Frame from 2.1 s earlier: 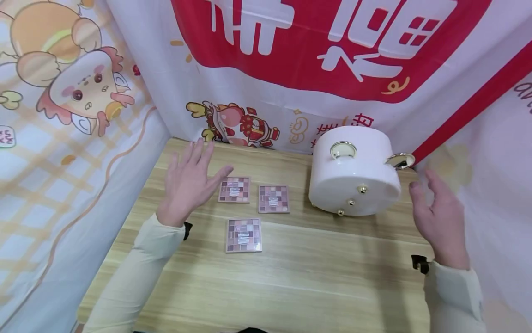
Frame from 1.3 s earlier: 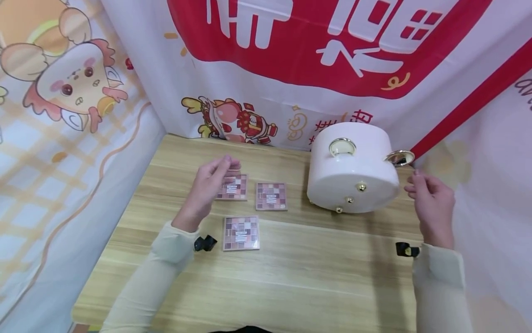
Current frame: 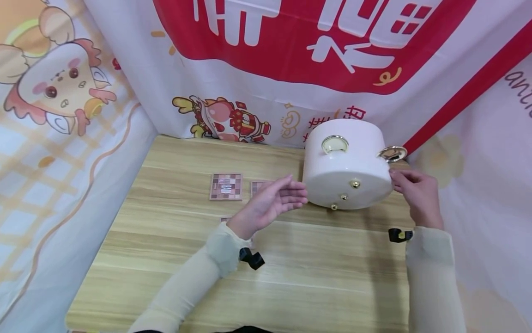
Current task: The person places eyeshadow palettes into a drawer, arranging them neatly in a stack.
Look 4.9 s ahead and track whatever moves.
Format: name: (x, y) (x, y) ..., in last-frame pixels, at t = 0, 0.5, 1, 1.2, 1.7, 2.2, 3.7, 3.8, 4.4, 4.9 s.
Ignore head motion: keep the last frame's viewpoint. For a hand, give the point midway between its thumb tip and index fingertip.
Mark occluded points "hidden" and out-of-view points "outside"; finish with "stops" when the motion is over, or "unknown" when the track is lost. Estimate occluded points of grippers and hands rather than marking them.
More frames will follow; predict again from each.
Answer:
white drawer with gold knob: (352, 181) (352, 181) (352, 181) (352, 181) (352, 181) (353, 181) (354, 192) (353, 194) (354, 200) (354, 202)
left hand: (295, 181) (325, 185) (342, 185) (346, 186) (352, 186) (352, 184) (354, 202) (354, 206) (354, 218) (354, 224)

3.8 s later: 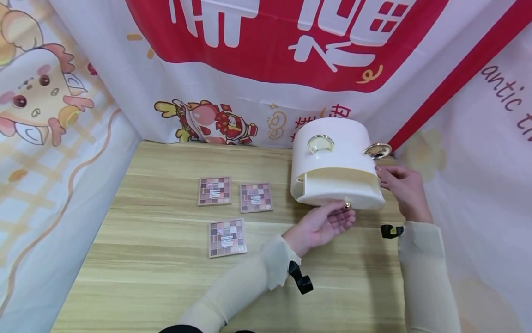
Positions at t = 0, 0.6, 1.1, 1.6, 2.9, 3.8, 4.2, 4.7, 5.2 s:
left hand: (342, 205) (342, 217) (343, 222) (341, 226) (340, 227) (331, 233) (314, 235) (289, 223) (263, 214)

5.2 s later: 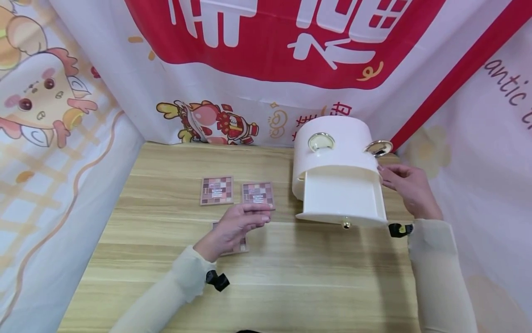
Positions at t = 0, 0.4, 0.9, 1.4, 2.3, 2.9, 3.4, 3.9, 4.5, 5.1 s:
square pink eyeshadow palette: (230, 237) (230, 237) (230, 237) (230, 237) (229, 237) (231, 237) (234, 232) (241, 220) (249, 207) (272, 197)
left hand: (264, 213) (251, 215) (238, 220) (227, 230) (218, 238) (220, 236) (223, 230) (229, 218) (237, 207) (258, 195)

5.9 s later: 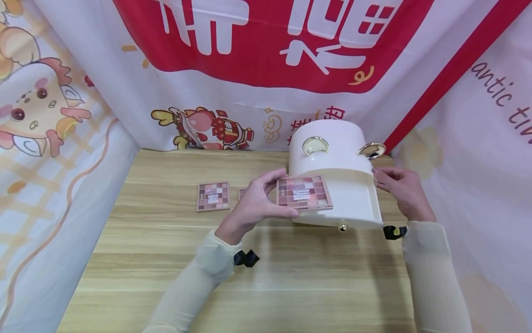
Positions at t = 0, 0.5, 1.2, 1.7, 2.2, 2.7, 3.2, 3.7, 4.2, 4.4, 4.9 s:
square pink eyeshadow palette: (303, 193) (322, 193) (338, 193) (337, 193) (332, 198) stops
left hand: (288, 189) (306, 189) (328, 192) (327, 187) (327, 189) (317, 179) (296, 179) (277, 180) (269, 182) (265, 184) (257, 188)

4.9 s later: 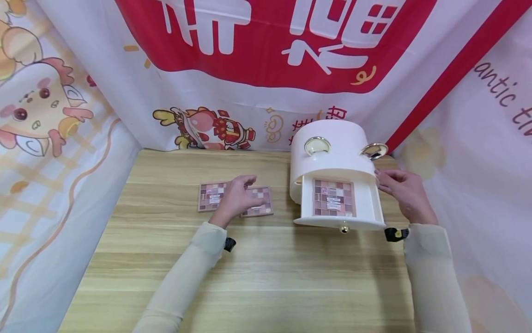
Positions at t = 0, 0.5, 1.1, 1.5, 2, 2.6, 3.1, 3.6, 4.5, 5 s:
square pink eyeshadow palette: (257, 202) (257, 202) (257, 202) (257, 202) (256, 202) (257, 198) (259, 191) (262, 187) (275, 186) (284, 185)
left hand: (258, 188) (252, 194) (247, 202) (245, 202) (246, 201) (246, 196) (249, 190) (251, 186) (262, 183) (269, 183)

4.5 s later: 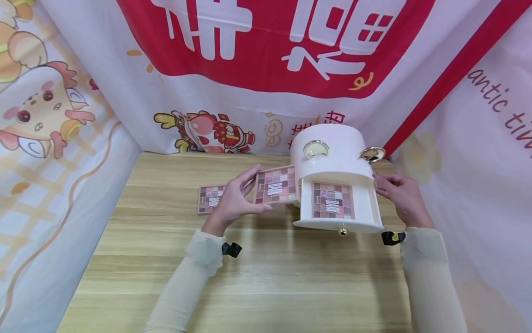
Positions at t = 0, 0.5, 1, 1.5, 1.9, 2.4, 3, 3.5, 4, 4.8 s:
square pink eyeshadow palette: (277, 186) (285, 185) (296, 190) (312, 194) (321, 197) (330, 199) (338, 200) (340, 199) (340, 199) (335, 200)
left hand: (262, 185) (269, 185) (279, 188) (293, 192) (302, 193) (312, 195) (325, 198) (331, 200) (328, 195) (326, 195)

